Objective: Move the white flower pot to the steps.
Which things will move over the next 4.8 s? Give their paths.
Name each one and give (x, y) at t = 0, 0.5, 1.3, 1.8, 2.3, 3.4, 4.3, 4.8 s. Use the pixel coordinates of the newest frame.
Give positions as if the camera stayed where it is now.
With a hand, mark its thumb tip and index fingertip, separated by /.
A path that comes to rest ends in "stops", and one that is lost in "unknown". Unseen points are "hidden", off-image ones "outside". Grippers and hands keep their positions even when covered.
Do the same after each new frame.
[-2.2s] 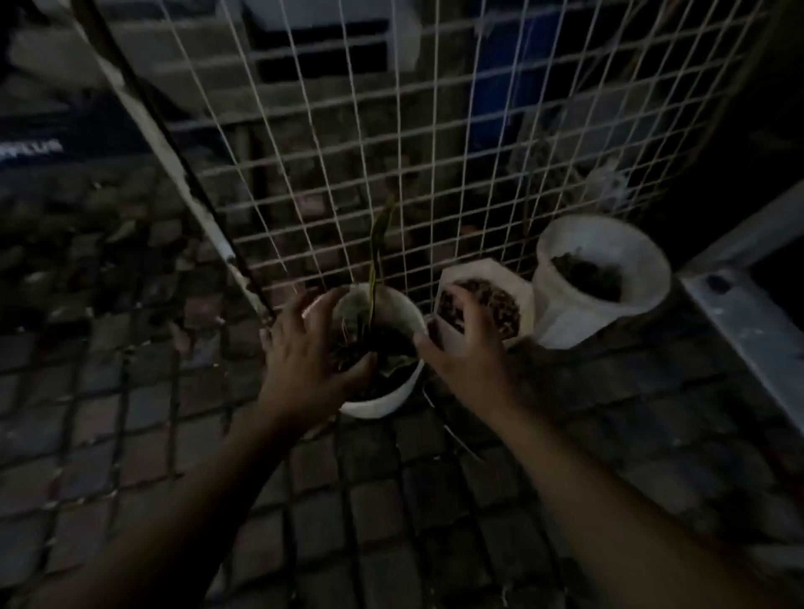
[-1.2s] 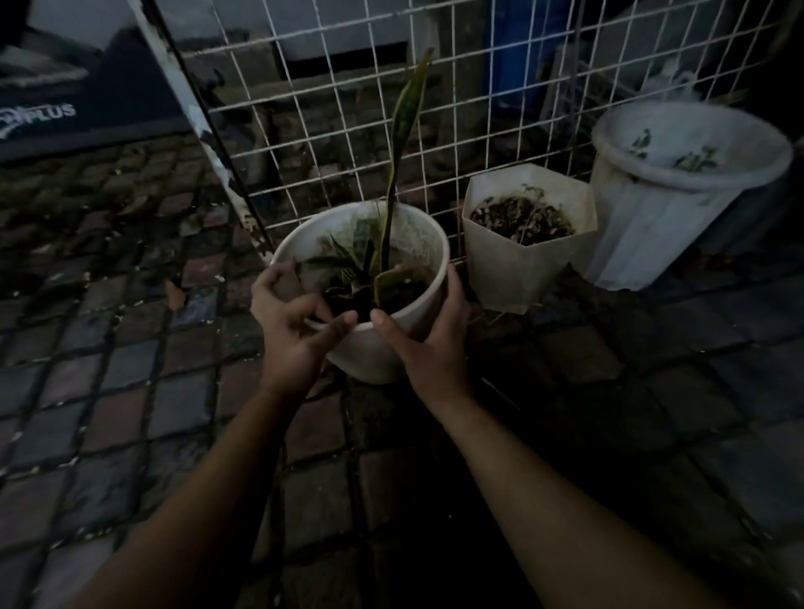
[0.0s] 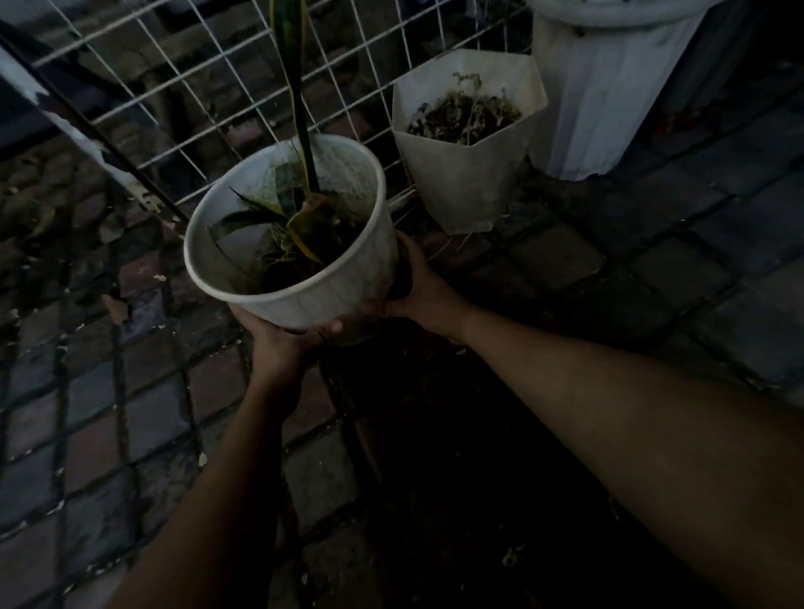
round white pot with snake plant: (299, 241) (277, 208) hidden hidden hidden hidden hidden outside
left hand: (340, 322)/(245, 284) (323, 295)/(223, 233) unknown
right hand: (362, 309)/(391, 234) (347, 268)/(390, 191) unknown

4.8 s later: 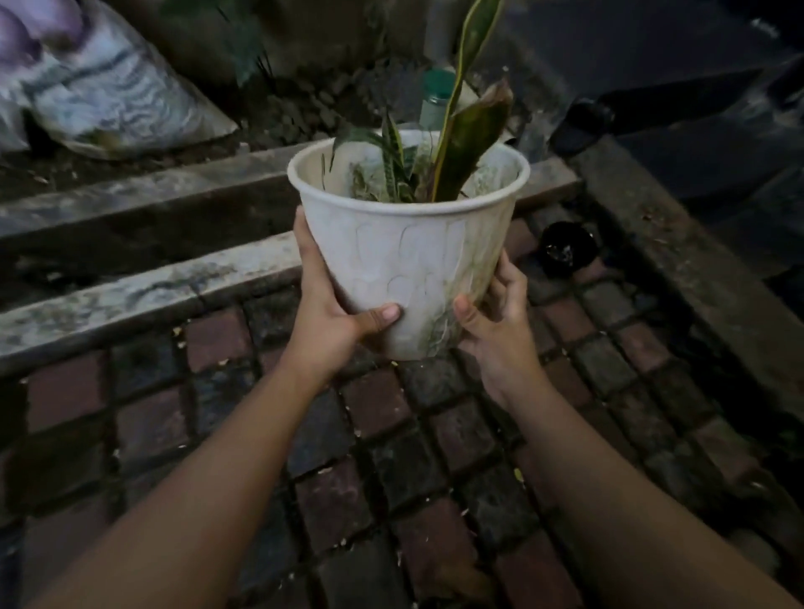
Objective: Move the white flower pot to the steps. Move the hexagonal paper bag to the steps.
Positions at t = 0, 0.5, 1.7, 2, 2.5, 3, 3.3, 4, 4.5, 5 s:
round white pot with snake plant: (410, 239) (398, 243) (437, 258) (442, 253) (456, 241) (459, 243) (471, 227) hidden hidden hidden
left hand: (398, 310)/(305, 213) (388, 302)/(316, 207) (392, 256)/(374, 259) (409, 254)/(369, 227) (435, 245)/(376, 224) (429, 254)/(434, 259) (432, 250)/(431, 217) unknown
right hand: (444, 296)/(493, 248) (421, 293)/(454, 252) (487, 258)/(501, 248) (494, 260)/(504, 246) (516, 238)/(512, 218) (497, 257)/(521, 235) (542, 267)/(559, 249) unknown

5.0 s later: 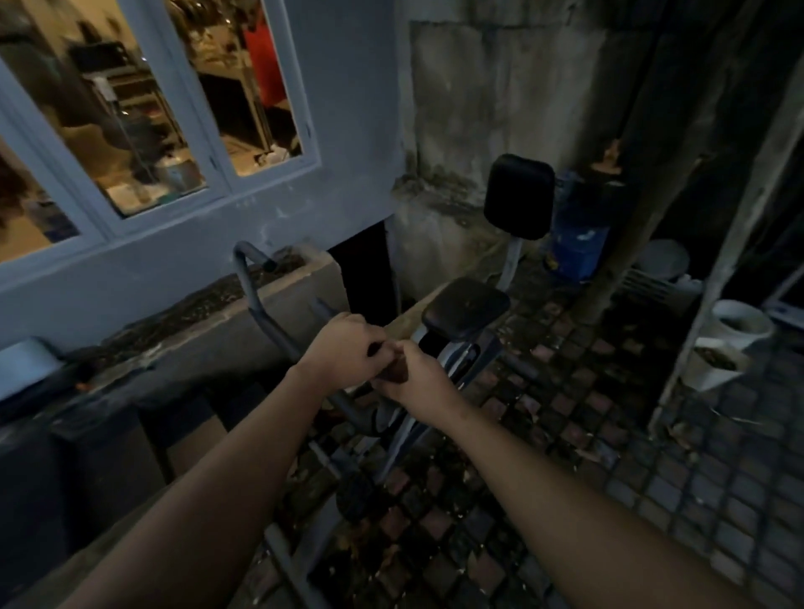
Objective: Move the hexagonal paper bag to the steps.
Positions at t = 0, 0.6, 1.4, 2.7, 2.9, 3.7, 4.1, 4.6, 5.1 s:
beige hexagonal planter: (712, 365) (712, 365) (712, 365) (713, 369) (721, 375) (720, 380) (718, 379) (717, 378) (761, 350)
left hand: (388, 344)/(371, 358) (702, 270)/(684, 235) outside (703, 373)/(710, 375) (710, 376)/(715, 378) (728, 402)/(702, 370) (733, 405)/(699, 371) (731, 409)/(699, 374) (774, 382)/(749, 344)
right hand: (375, 382)/(386, 353) (692, 302)/(707, 270) outside (731, 383)/(750, 370) (733, 384)/(759, 375) (730, 397)/(759, 387) (725, 402)/(754, 390) (722, 402)/(745, 393) (774, 371)/(801, 366)

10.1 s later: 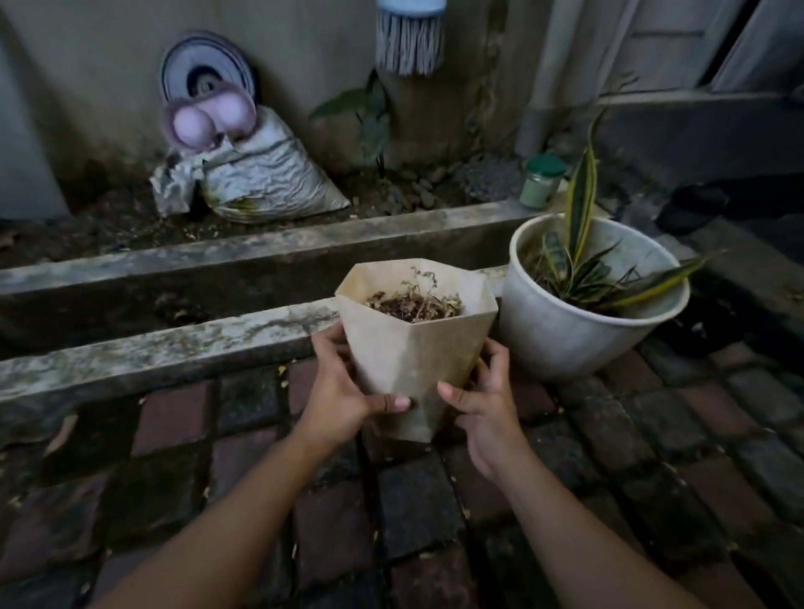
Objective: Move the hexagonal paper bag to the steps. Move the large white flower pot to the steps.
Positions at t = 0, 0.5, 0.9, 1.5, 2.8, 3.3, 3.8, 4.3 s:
beige hexagonal planter: (415, 345) (402, 342) (412, 332) (421, 326) (423, 315) (423, 315) outside outside
left hand: (408, 404)/(353, 329) (401, 410)/(342, 347) (407, 406)/(350, 351) (412, 353)/(369, 280) (410, 340)/(375, 325) (413, 345)/(388, 304) outside unknown
right hand: (432, 392)/(465, 335) (445, 352)/(457, 339) (451, 339)/(468, 317) (462, 325)/(490, 296) (465, 339)/(457, 350) (454, 341)/(457, 351) outside unknown

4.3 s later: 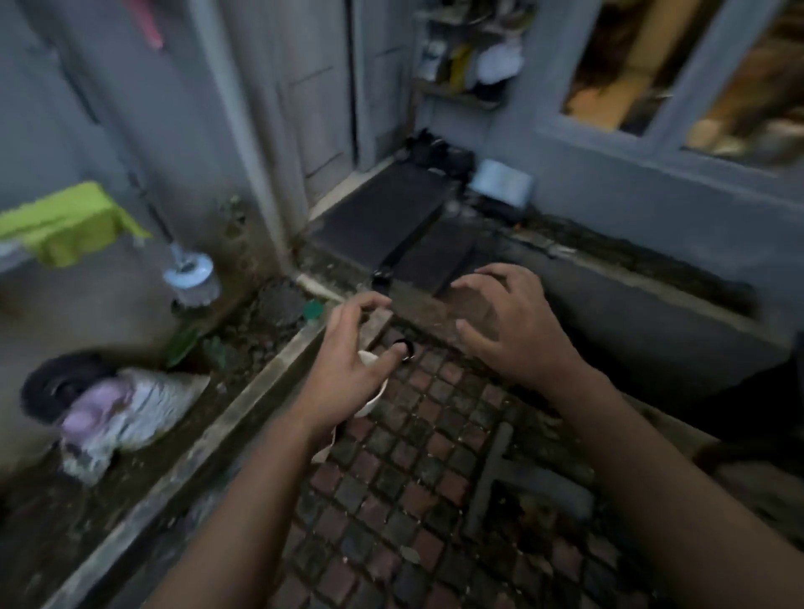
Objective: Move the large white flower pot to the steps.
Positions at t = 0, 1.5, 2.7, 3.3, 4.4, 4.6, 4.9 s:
left hand: (404, 346)/(396, 305) outside unknown
right hand: (459, 323)/(458, 286) outside unknown

